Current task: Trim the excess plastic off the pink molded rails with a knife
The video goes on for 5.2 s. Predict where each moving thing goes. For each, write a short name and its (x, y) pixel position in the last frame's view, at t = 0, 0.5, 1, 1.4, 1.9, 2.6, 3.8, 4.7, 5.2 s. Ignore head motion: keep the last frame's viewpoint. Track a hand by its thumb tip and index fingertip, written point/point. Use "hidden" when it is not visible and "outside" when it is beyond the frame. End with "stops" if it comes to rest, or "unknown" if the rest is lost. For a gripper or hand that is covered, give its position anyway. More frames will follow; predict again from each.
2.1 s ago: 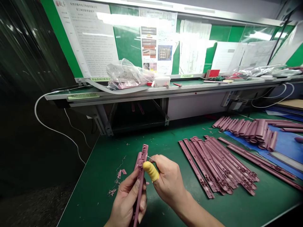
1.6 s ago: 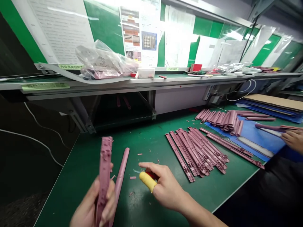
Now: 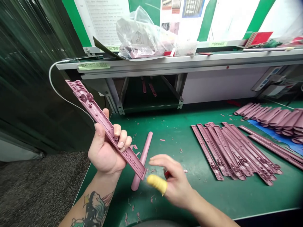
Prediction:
red-handled trimming knife: (166, 173) (169, 164) (180, 159) (167, 164) (168, 160) (172, 154) (151, 174) (155, 173) (189, 160)
pink molded rail: (108, 131) (110, 130) (133, 151) (126, 136) (113, 169) (136, 170) (140, 147) (148, 145) (172, 143)
left hand: (98, 124)/(109, 110) (100, 119)/(110, 108) (145, 162)/(160, 150) (138, 156)/(157, 151) (142, 168)/(154, 152) (150, 172)/(152, 147) (138, 132)/(149, 128) (155, 139)/(151, 131) (160, 143)/(156, 136)
right hand: (151, 173)/(152, 164) (153, 167)/(156, 157) (167, 157)/(167, 161) (153, 179)/(163, 164) (164, 163)/(169, 165) (160, 152)/(163, 161) (139, 197)/(149, 180) (155, 176)/(151, 169) (176, 155)/(176, 159)

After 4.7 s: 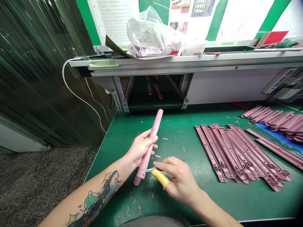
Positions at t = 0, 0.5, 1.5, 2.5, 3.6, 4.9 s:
red-handled trimming knife: (157, 169) (192, 159) (180, 145) (181, 153) (179, 156) (167, 131)
pink molded rail: (151, 143) (174, 142) hidden hidden hidden hidden
pink molded rail: (143, 165) (146, 158) (149, 163) (152, 163) (127, 149) (151, 160)
left hand: (158, 137)/(155, 129) (163, 141)/(159, 135) (158, 151)/(158, 144) (164, 160)/(163, 145) (144, 159)/(164, 147) (156, 140)/(157, 149)
right hand: (158, 173)/(154, 165) (178, 154)/(178, 158) (180, 148)/(175, 142) (182, 157)/(178, 159) (173, 157)/(180, 158) (160, 135)/(166, 135)

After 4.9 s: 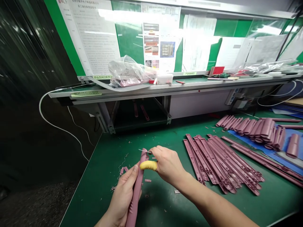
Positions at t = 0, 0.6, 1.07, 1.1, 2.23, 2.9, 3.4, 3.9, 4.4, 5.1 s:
red-handled trimming knife: (151, 153) outside (155, 150) (155, 150) (151, 152) (159, 183) outside outside (184, 198) (193, 189)
pink molded rail: (137, 190) (129, 181) (138, 186) (139, 186) (133, 192) (126, 207) (113, 198) (86, 181) (150, 179) (155, 166)
left hand: (140, 166)/(142, 175) (128, 139)/(134, 143) (145, 163)/(142, 157) (145, 163)/(143, 157) (138, 164)/(139, 157) (125, 191)/(137, 181) (110, 193)/(128, 190) outside/(127, 199) (174, 223)/(186, 183) (155, 168)/(139, 150)
right hand: (144, 159)/(152, 157) outside (148, 164)/(152, 155) (147, 164)/(151, 155) (141, 175)/(147, 156) (162, 191)/(155, 187) outside outside (187, 204)/(180, 198) (173, 200)/(178, 198)

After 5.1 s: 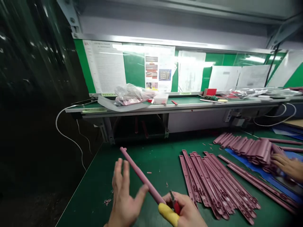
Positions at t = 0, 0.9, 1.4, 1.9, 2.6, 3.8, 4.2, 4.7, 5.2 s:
red-handled trimming knife: (175, 204) (148, 193) (152, 190) (154, 186) (159, 190) (167, 214) (199, 186) (199, 187) (144, 179)
pink molded rail: (144, 179) (109, 169) (98, 197) (119, 195) (119, 171) (148, 186) (194, 182) stops
pile of pink plastic scraps: (115, 186) (115, 186) (115, 186) (115, 186) (115, 186) (115, 186) (115, 186) (122, 180) (110, 189)
left hand: (144, 181)/(132, 163) (122, 191)/(138, 186) (126, 201)/(139, 184) (135, 202)/(146, 181) (127, 188)/(142, 184) (133, 153)/(138, 159) (180, 219)/(181, 198) (135, 175)/(137, 170) outside/(105, 211)
right hand: (156, 213)/(162, 213) (133, 219)/(149, 197) (150, 188)/(154, 195) (150, 183)/(154, 187) (152, 210)/(151, 193) (153, 204)/(153, 195) (196, 183)/(196, 177) (195, 187)/(192, 179) (137, 188)/(140, 173)

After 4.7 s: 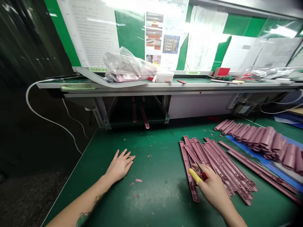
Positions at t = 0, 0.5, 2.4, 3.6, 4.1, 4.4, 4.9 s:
red-handled trimming knife: (201, 173) (143, 165) hidden (159, 169) (162, 170) (156, 179) (151, 190)
pink molded rail: hidden hidden hidden (139, 165) (123, 179) (106, 189) (103, 194)
pile of pink plastic scraps: (118, 166) (103, 175) (105, 167) stops
left hand: (133, 161)/(136, 156) (113, 223)/(102, 195) unknown
right hand: (197, 174)/(193, 166) (136, 173)/(138, 159) unknown

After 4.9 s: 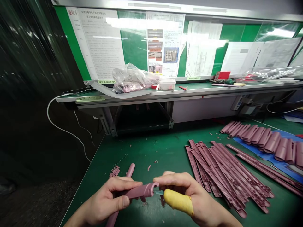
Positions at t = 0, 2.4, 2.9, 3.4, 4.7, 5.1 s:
red-handled trimming knife: (164, 194) (149, 210) (156, 182) (167, 161) (164, 157) (167, 157)
pink molded rail: (118, 199) hidden (140, 191) (149, 191) (152, 188) (154, 189)
right hand: (164, 201)/(154, 186) (141, 223)/(154, 218) (154, 184)/(152, 176) (165, 162)/(162, 156) (157, 167)/(163, 162) (161, 168)/(171, 167)

